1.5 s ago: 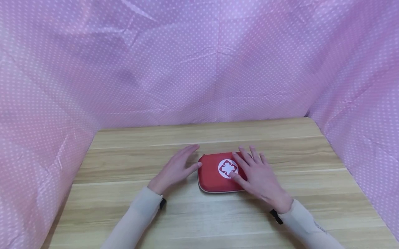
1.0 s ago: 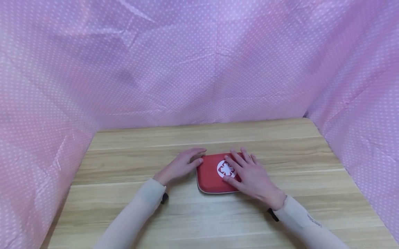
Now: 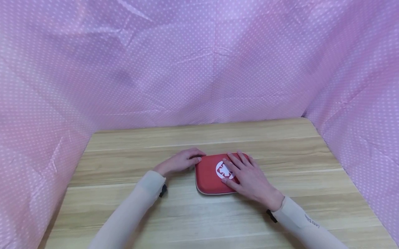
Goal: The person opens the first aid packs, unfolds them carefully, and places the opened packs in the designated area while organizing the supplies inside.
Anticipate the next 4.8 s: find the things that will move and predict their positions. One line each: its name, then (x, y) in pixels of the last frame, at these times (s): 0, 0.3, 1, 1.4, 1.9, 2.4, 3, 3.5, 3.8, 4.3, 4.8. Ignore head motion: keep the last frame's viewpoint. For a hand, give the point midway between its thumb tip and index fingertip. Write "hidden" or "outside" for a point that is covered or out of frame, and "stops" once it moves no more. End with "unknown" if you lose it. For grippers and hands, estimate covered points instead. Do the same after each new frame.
left hand: (202, 159) (201, 161) (201, 159) (203, 159) (202, 158) (199, 159) (197, 161) (195, 164) (194, 168) (193, 171) (194, 175)

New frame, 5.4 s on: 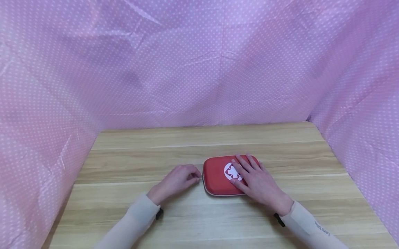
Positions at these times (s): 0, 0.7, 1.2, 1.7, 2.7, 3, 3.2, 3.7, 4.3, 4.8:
red zippered first aid case: (233, 175) (233, 174) (232, 175) (232, 174) (233, 174) (232, 174) (233, 174) (229, 171) (227, 170) (225, 172)
left hand: (199, 181) (199, 185) (199, 188) (200, 190) (202, 196) (202, 197) (201, 192) (193, 174) (193, 160) (198, 151)

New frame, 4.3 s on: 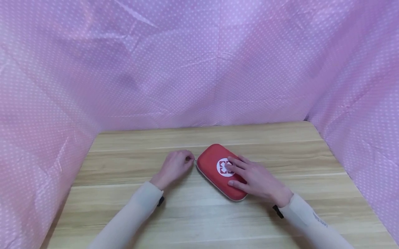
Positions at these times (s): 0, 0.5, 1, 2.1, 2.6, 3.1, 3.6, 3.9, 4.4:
left hand: (191, 161) (196, 153) (199, 150) (198, 153) (197, 154) (196, 156) (195, 160) (195, 163) (195, 168)
right hand: (227, 178) (229, 187) (227, 189) unknown

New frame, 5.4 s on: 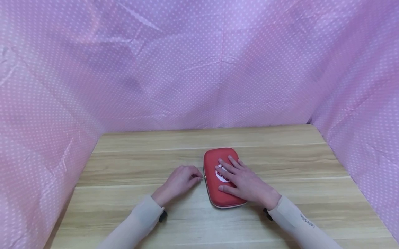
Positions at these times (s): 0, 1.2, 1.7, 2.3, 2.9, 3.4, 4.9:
left hand: (200, 181) (202, 194) (204, 200) (205, 206) (199, 196) (195, 183) (201, 168)

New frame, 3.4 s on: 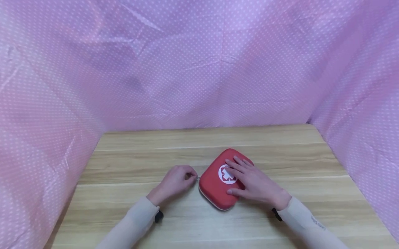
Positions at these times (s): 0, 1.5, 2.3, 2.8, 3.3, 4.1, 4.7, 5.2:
left hand: (195, 180) (201, 166) (199, 169) (199, 169) (198, 169) (196, 169) (194, 172) (193, 173)
right hand: (226, 182) (217, 182) unknown

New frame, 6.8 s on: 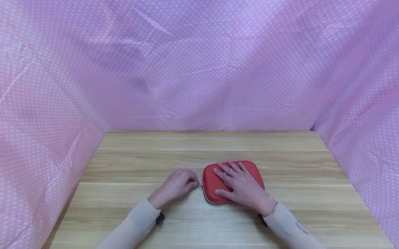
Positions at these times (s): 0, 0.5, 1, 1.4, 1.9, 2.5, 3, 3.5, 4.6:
red zippered first aid case: (233, 182) (234, 179) (234, 177) (233, 177) (233, 177) (233, 177) (233, 177) (233, 177) (226, 177)
left hand: (196, 187) (196, 188) (197, 188) (197, 182) (197, 185) (202, 193) (204, 194) (200, 184) (207, 167)
right hand: (214, 183) (215, 179) (216, 176) (222, 179) (222, 178) (222, 178) (222, 178) (222, 179) (217, 182)

